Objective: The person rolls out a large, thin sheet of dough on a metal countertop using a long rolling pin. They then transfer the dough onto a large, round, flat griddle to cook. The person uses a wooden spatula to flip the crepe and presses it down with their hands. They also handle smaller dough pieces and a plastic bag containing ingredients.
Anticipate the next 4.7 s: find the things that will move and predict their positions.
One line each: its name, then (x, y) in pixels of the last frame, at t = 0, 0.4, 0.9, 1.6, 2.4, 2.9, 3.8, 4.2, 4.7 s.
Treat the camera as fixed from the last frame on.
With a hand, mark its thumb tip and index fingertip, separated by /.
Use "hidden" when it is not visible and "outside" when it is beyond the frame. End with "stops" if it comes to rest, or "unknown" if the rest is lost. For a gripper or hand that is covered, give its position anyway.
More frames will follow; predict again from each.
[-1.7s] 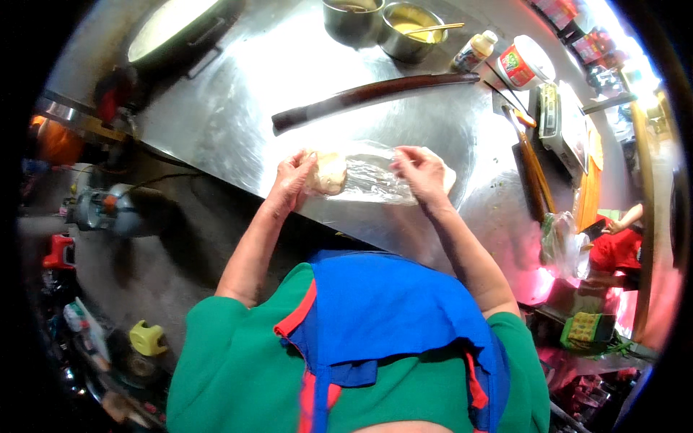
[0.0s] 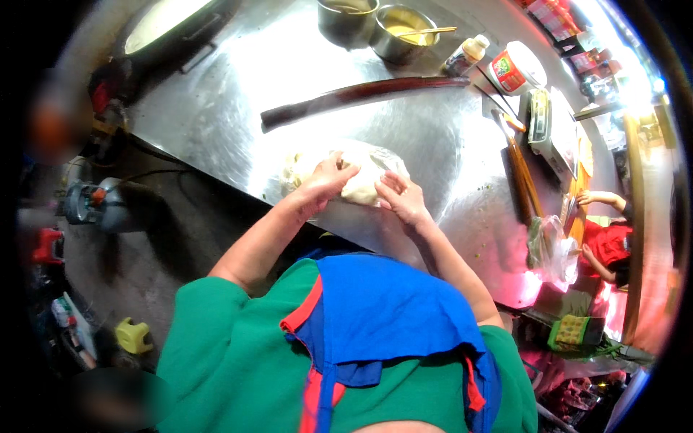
small round dough piece: (300, 171) (317, 177) (316, 173) (316, 173) (316, 173) (316, 173) (384, 200) (486, 225) (467, 222)
larger flat dough piece: (363, 180) (358, 179) (358, 179) (358, 179) (358, 179) (358, 179) (413, 211) (505, 243) (489, 235)
clear plastic dough bag: (346, 171) (354, 175) (353, 179) (346, 191) (356, 182) (344, 177) (400, 206) (496, 238) (480, 233)
left hand: (356, 165)/(352, 155) (328, 148)/(328, 129) (301, 162)/(310, 159) (277, 196)/(271, 188) (301, 193)/(300, 187) (253, 167)/(248, 161) (384, 201)/(386, 202) (492, 225)/(490, 219) (374, 186)/(371, 168)
right hand: (382, 183)/(387, 174) (382, 174)/(391, 167) (395, 183)/(399, 179) (409, 196)/(412, 197) (358, 202)/(357, 194) (379, 195)/(388, 180) (408, 210)/(409, 193) (514, 244)/(511, 230) (481, 281)/(492, 279)

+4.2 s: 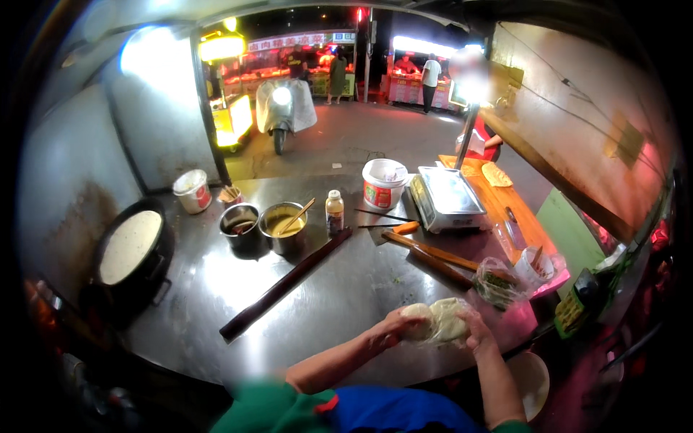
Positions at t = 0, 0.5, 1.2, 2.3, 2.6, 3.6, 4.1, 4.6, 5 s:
large round crepe: (130, 246) (130, 246) (130, 246) (130, 246) (130, 246) (145, 255) (129, 251) (133, 247) (133, 247)
left hand: (424, 317)/(427, 312) (324, 348)/(315, 338) (236, 350)/(234, 351) (236, 366)/(233, 355) (136, 321)/(132, 309) (131, 278)/(126, 253) (114, 281)/(117, 263) (121, 323)/(128, 318) (148, 347)/(158, 342)
right hand: (458, 313)/(452, 305) (467, 355)/(476, 345) (374, 385)/(374, 377) outside (243, 376)/(247, 371) (161, 243)/(165, 229) (138, 230)/(140, 216) (215, 327)/(231, 319) outside

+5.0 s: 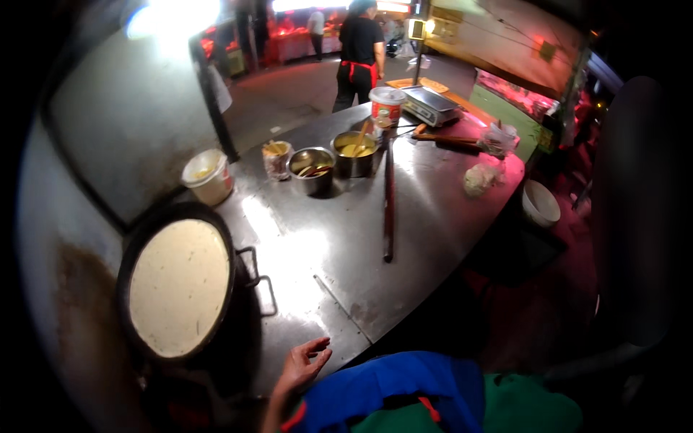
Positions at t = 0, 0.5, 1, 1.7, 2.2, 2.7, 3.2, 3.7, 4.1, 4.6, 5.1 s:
long flat wooden spatula: (449, 137) (449, 137) (449, 137) (449, 137) (443, 146) (449, 138) (472, 143) (517, 242) (498, 275) (496, 291) (523, 322)
left hand: (330, 352)/(327, 339) (409, 300)/(398, 291) (437, 247)/(414, 225) (443, 152)/(440, 145) (429, 150)/(428, 146) (430, 143)/(428, 141) (443, 160)/(435, 161) (486, 235)/(485, 234) (484, 267)/(483, 265) (465, 276)/(475, 256) (486, 343)/(487, 338)
right hand: (474, 376)/(479, 374) (494, 336)/(492, 341) (511, 359)/(510, 363) (545, 312)/(544, 317) (543, 300)/(542, 305) (530, 320)/(529, 324) (527, 332)/(526, 335) (550, 287)/(568, 273) (532, 313)/(535, 309) (514, 338)/(519, 341) (523, 365)/(526, 360)

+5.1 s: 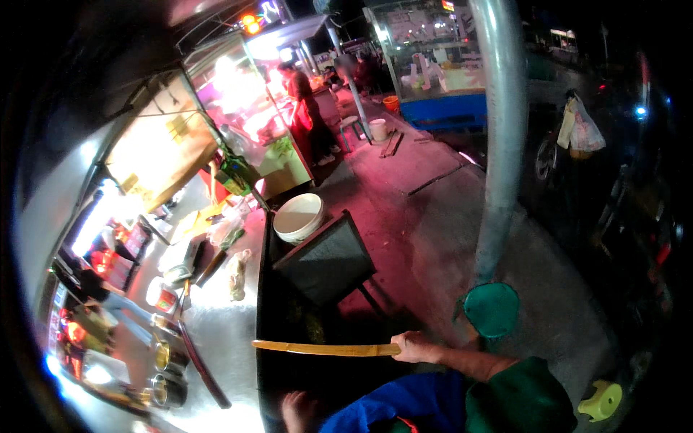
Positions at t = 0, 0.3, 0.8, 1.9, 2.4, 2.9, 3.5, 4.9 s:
long flat wooden spatula: (330, 350) (342, 358) (367, 358) (255, 371) (210, 431) outside outside outside
left hand: (309, 402)/(308, 397) (341, 412)/(337, 411) outside outside outside outside outside outside
right hand: (395, 356)/(395, 348) (405, 362)/(404, 352) (419, 374)/(422, 367) (322, 387)/(331, 385) (276, 423)/(275, 419) outside/(270, 429) outside outside

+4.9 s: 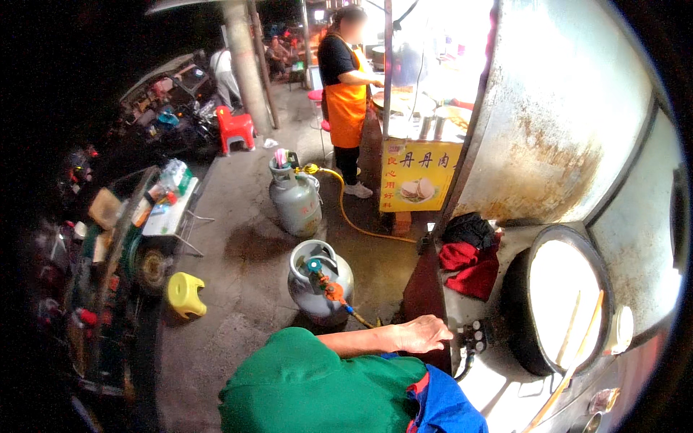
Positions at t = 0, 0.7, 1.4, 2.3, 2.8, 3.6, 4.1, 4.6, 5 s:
long flat wooden spatula: (573, 365) (575, 365) (572, 374) (558, 383) stops
left hand: (442, 348)/(440, 339) (436, 343)/(443, 331) (452, 345)/(461, 333) (542, 408)/outside (579, 334)/outside (491, 428)/outside outside outside outside
right hand: outside (510, 430)/outside outside outside stops

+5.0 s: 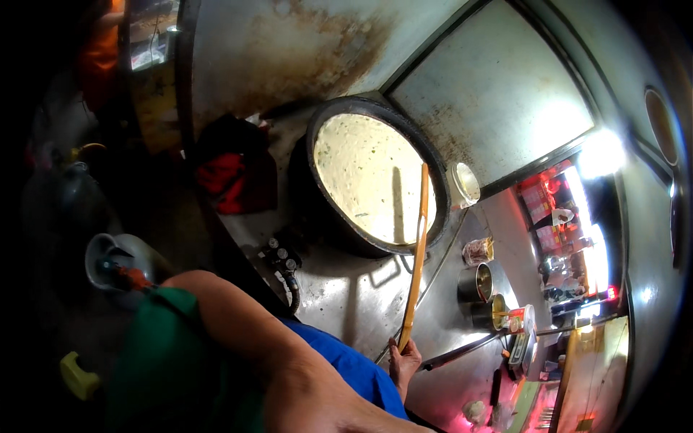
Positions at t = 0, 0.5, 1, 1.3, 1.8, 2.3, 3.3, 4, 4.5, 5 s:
long flat wooden spatula: (419, 255) (419, 255) (418, 255) (420, 255) (418, 258) (410, 255) (409, 259) (411, 265) (467, 282) (494, 277)
left hand: outside outside outside (381, 412)/(443, 423) (324, 237)/(360, 253) (218, 264)/(218, 265) (233, 284)/(228, 280) (246, 278)/(242, 269) (315, 222)/(314, 221) (350, 183)/(363, 149)
right hand: (392, 341)/(398, 337) (392, 341)/(398, 337) (393, 340)/(398, 336) (394, 343)/(400, 339) (391, 340)/(398, 336) (383, 338)/(393, 334) (379, 336)/(390, 332) (393, 347)/(404, 341) (464, 367)/(473, 355) (523, 355)/(536, 337)

